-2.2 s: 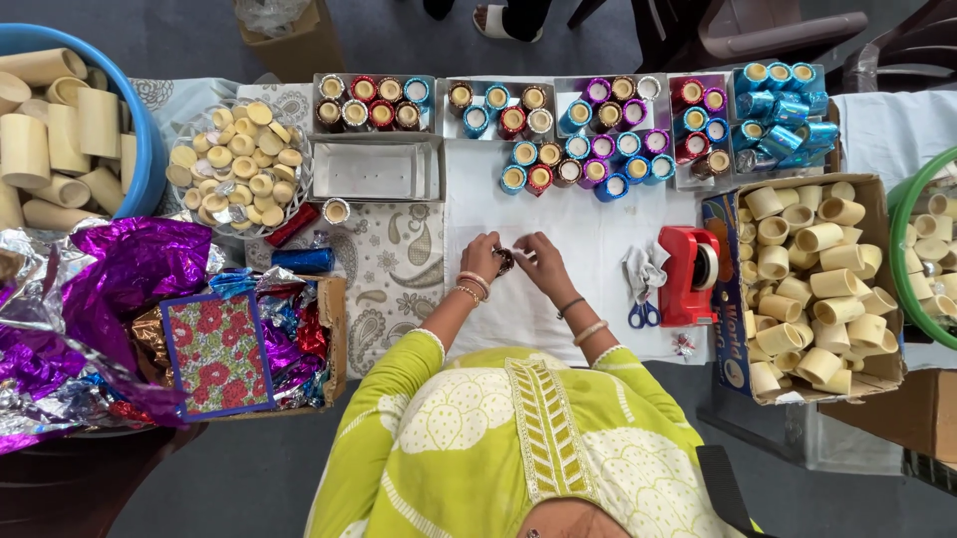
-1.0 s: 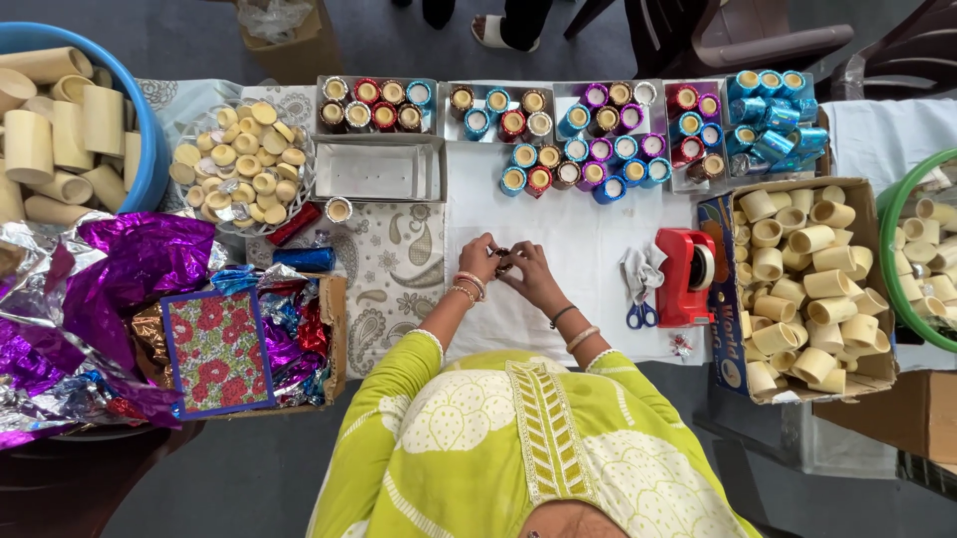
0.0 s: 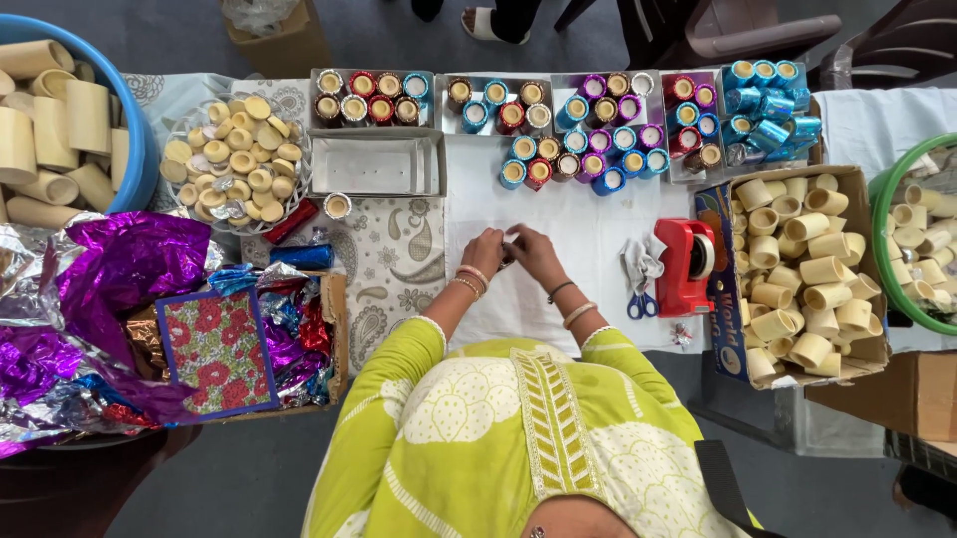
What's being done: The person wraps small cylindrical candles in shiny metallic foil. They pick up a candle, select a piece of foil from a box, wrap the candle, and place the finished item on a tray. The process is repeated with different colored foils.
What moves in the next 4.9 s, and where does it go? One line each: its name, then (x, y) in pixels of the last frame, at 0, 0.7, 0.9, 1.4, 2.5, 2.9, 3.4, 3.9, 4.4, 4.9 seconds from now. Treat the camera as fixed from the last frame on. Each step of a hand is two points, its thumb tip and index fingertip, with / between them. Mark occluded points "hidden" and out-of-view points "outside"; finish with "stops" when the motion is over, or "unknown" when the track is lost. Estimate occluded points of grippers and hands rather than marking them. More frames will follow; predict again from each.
left hand: (500, 244)/(501, 240) (503, 266)/(509, 255) (499, 263)/(508, 258) (497, 262)/(513, 256) (499, 264)/(507, 260) (504, 242)/(507, 240) (500, 253)/(496, 249) (501, 268)/(504, 255) (500, 263)/(510, 239) (510, 266)/(519, 251)
right hand: (507, 246)/(507, 236) (513, 267)/(513, 257) (516, 269)/(514, 250) (515, 268)/(513, 258) (515, 242)/(516, 237) (535, 272)/(541, 251) (521, 273)/(524, 244) (524, 275)/(525, 259) stops

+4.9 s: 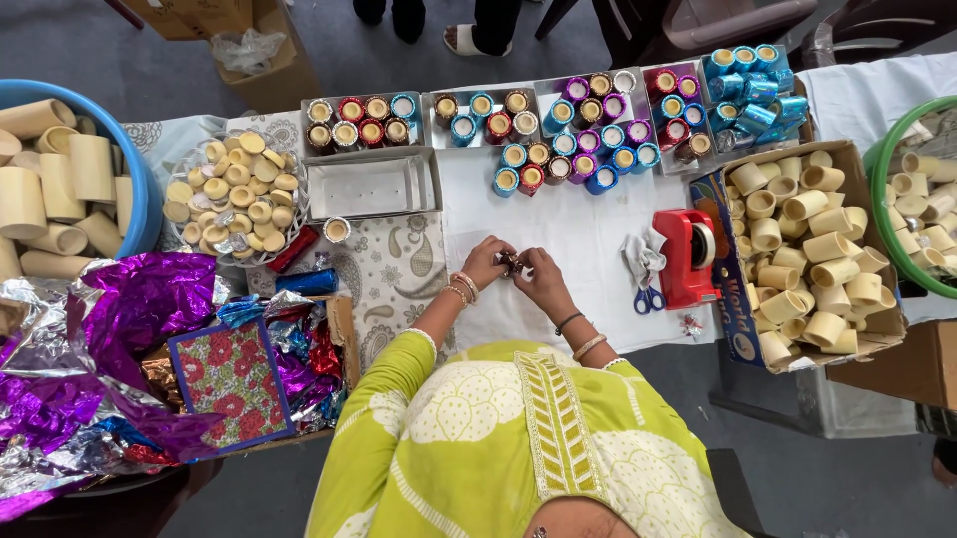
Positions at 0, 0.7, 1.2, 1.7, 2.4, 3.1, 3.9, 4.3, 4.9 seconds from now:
left hand: (507, 268)/(515, 252) (509, 267)/(511, 254) (511, 265)/(508, 255) (511, 265)/(502, 255) (506, 268)/(506, 253) (508, 267)/(508, 262) (505, 268)/(507, 257) (501, 271)/(512, 261) (490, 282)/(501, 263)

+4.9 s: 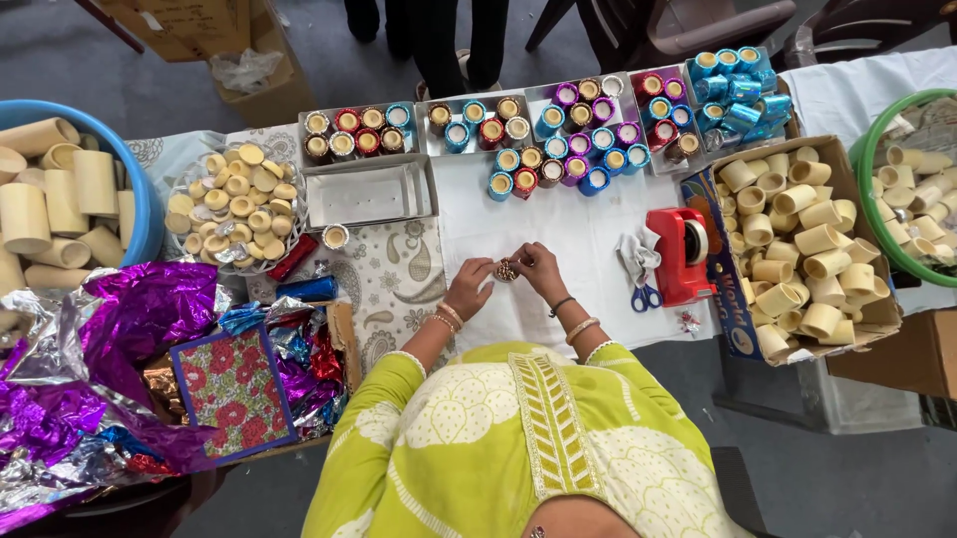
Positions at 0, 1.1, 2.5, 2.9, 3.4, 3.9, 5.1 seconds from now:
left hand: (491, 285)/(500, 266) (490, 291)/(515, 266) (491, 293)/(514, 268) (501, 292)/(521, 270) (501, 295)/(523, 273) (507, 300)/(522, 277) (527, 279)/(529, 251)
right hand: (512, 264)/(515, 260) (710, 279)/(717, 276) (690, 295)/(689, 294) (619, 299)/(618, 298) (523, 268)/(525, 267) (521, 274)/(530, 263) (553, 272)/(548, 264)

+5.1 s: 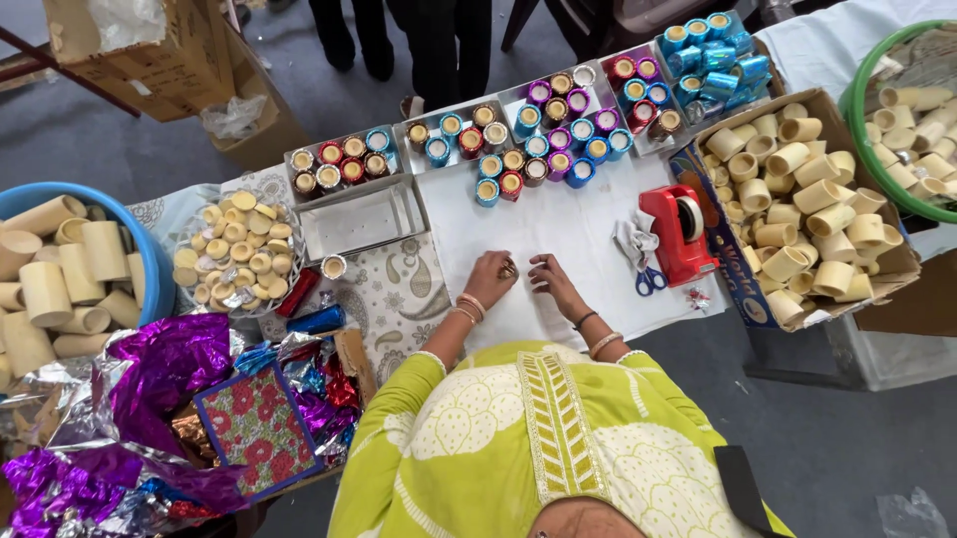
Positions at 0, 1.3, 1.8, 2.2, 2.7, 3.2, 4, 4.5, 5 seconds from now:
copper foil-wrapped candle: (507, 271) (523, 274) (522, 274) (520, 275) (523, 274) (529, 278) (524, 262) stops
left hand: (513, 280)/(511, 252) (506, 288)/(503, 268) (513, 291)/(510, 270) (502, 291)/(515, 277) (502, 290)/(514, 280) (500, 293)/(510, 270) (259, 264)/(259, 258) (238, 260)/(230, 256) (406, 246)/(405, 239)
right hand: (537, 270)/(532, 263) (527, 291)/(530, 266) (526, 287)/(531, 265) (523, 267)/(522, 262) (525, 267)/(527, 256) (514, 289)/(523, 262) (545, 308)/(549, 286) (545, 314)/(546, 292) (536, 296)/(538, 275)

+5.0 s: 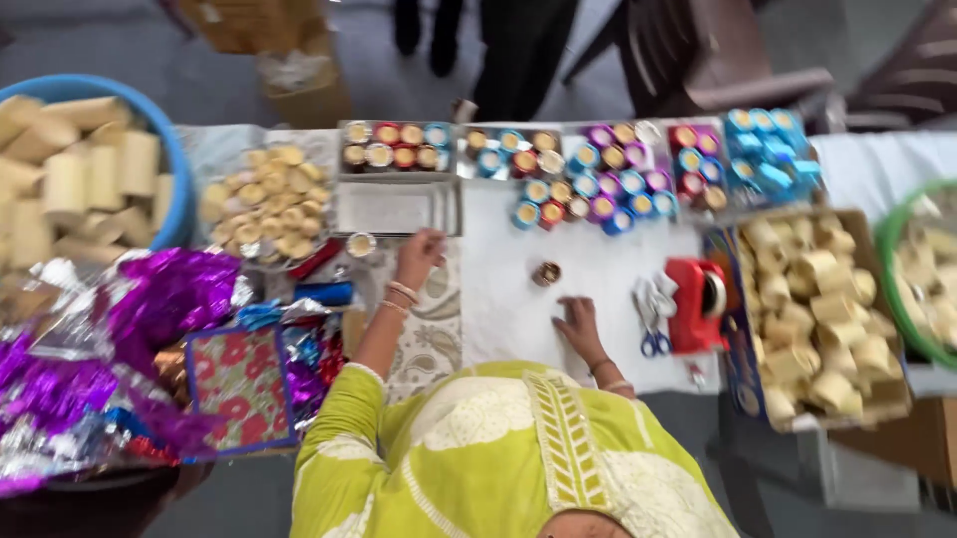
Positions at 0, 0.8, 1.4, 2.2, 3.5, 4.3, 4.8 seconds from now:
copper foil-wrapped candle: (546, 273) (542, 273) (546, 279) (548, 268) (542, 269) (540, 267) (489, 227)
small round pale disc: (437, 238) (544, 271) (546, 276) (548, 267) (542, 267) (540, 266) (490, 225)
left hand: (443, 243)/(443, 236) (545, 268)/(545, 262) (543, 267)/(544, 263) (536, 274)/(541, 273) (535, 273)/(537, 254) (545, 282)/(541, 249) (491, 237)/(488, 210)
right hand: (554, 320)/(560, 300) (554, 305)/(557, 293) (551, 273)/(553, 269) (545, 282)/(544, 248) (549, 267)/(545, 253) (569, 284)/(570, 276) (560, 299)/(565, 281)

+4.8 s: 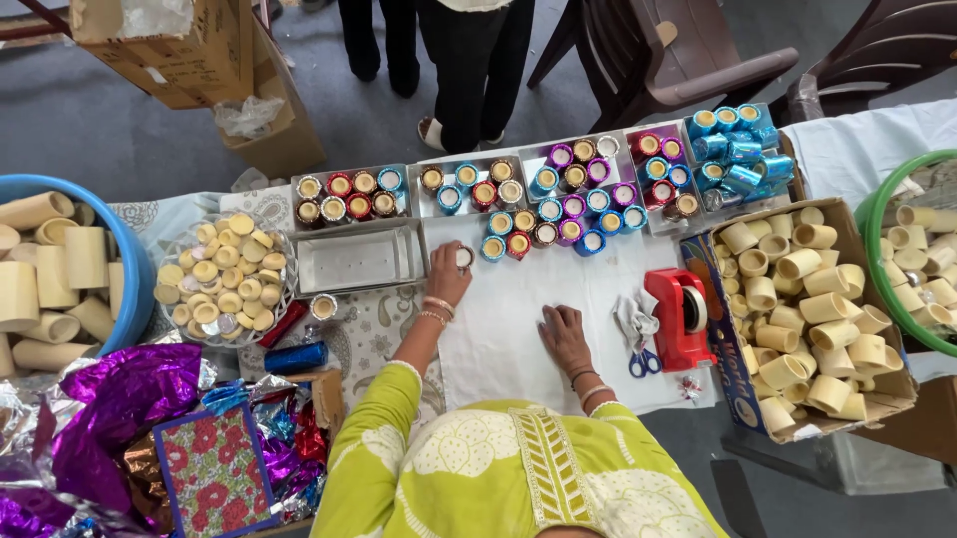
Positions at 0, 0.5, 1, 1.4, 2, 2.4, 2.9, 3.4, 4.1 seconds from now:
copper foil-wrapped candle: (462, 259) (475, 230) (478, 220) stops
small round pale disc: (464, 257) (475, 229) (479, 218) stops
bare cream cylindrical candle: hidden hidden hidden hidden hidden hidden (762, 275) (606, 295) (524, 324)
crumpled white-grey cloth: (636, 317) (636, 317) (636, 317) (636, 317) (636, 317) (636, 317) (636, 317) (636, 317) (624, 290)
left hand: (466, 269)/(459, 243) (471, 243)/(477, 208) (484, 341)/(475, 305) (479, 379)/(479, 341) (484, 368)/(480, 331) (482, 370)/(481, 333) (481, 366)/(480, 327) (521, 357)/(515, 308) (532, 341)/(525, 315)
right hand: (541, 326)/(544, 307) (541, 325)/(544, 306) (540, 324)/(544, 306) (537, 326)/(542, 306) (684, 297)/(688, 291) (698, 296)/(710, 282) (749, 279)/(776, 269) (599, 306)/(614, 283) (619, 294)/(618, 283)

